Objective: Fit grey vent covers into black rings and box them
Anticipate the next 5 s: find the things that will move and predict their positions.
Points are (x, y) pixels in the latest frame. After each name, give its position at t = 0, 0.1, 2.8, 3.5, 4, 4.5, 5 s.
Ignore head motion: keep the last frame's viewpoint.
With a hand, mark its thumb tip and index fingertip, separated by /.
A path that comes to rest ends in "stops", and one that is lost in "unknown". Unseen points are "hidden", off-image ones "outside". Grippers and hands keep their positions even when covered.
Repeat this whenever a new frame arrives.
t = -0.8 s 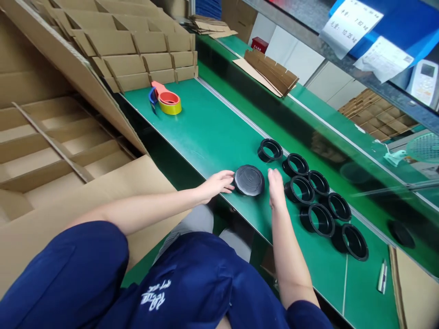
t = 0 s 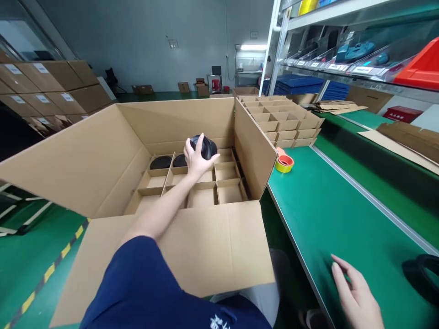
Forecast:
assembled grey vent in black ring: (204, 148) (200, 144) hidden (208, 157) stops
black plastic ring: (425, 278) (425, 278) (425, 278) (425, 278) (425, 278) (425, 278) (436, 270)
left hand: (219, 159)/(203, 138) (213, 151)/(200, 137) unknown
right hand: (331, 266)/(327, 258) (315, 267)/(315, 258) unknown

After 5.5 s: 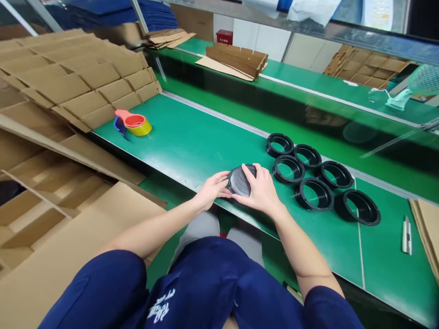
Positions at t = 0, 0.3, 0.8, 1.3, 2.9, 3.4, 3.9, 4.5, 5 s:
round grey vent cover: (242, 181) (238, 181) (240, 184) (214, 195) hidden hidden hidden hidden hidden
black plastic ring: (238, 186) (236, 186) (241, 188) (218, 202) hidden hidden hidden hidden hidden
left hand: (229, 181)/(230, 174) (222, 181)/(226, 177) (218, 181)/(222, 178) (215, 220)/(220, 184) unknown
right hand: (235, 196)/(244, 166) (229, 194)/(239, 167) (242, 171)/(244, 159) (217, 187)/(219, 176) (187, 182)/(190, 168) (189, 178)/(191, 167) (288, 193)/(288, 185) unknown

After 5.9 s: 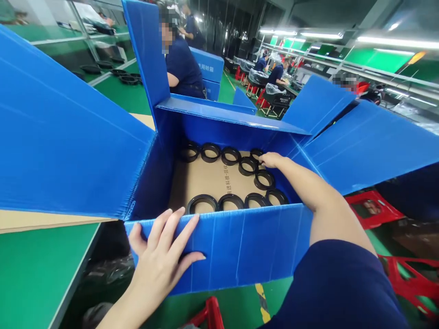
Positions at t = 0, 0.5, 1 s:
right hand: (253, 162)/(260, 164) (227, 192)/(228, 189) (217, 212)/(215, 217)

